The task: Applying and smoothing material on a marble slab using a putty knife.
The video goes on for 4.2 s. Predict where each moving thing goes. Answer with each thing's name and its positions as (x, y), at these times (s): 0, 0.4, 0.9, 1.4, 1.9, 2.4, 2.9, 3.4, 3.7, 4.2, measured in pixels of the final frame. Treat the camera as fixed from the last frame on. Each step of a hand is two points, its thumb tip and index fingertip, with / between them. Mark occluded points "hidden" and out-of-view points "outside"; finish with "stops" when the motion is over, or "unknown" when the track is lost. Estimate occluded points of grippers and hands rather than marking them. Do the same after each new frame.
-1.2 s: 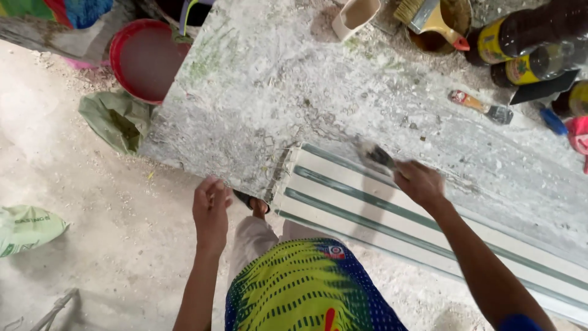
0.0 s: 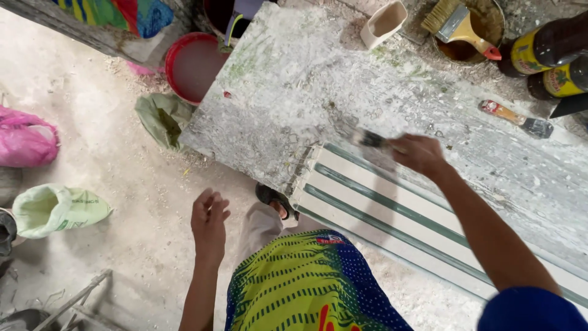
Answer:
dark-bladed putty knife: (378, 142) (316, 124) (204, 74) (182, 73) (192, 111) (203, 150) (262, 149) (271, 141) (240, 170) (270, 114)
left hand: (220, 199)/(215, 191) (224, 172)/(222, 164) (98, 119)/(103, 116) (59, 95)/(67, 94) (59, 101)/(67, 97) (79, 110)/(89, 109) (128, 130)/(135, 125) (157, 151)/(162, 146) (161, 147)/(166, 140) (155, 146)/(159, 136)
right hand: (389, 151)/(383, 142) (330, 135)/(326, 126) (214, 83)/(221, 83) (186, 82)/(194, 89) (175, 49)/(187, 60) (193, 172)/(207, 171) (249, 166)/(258, 153) (263, 156)/(274, 147) (229, 187)/(246, 174) (258, 128)/(272, 116)

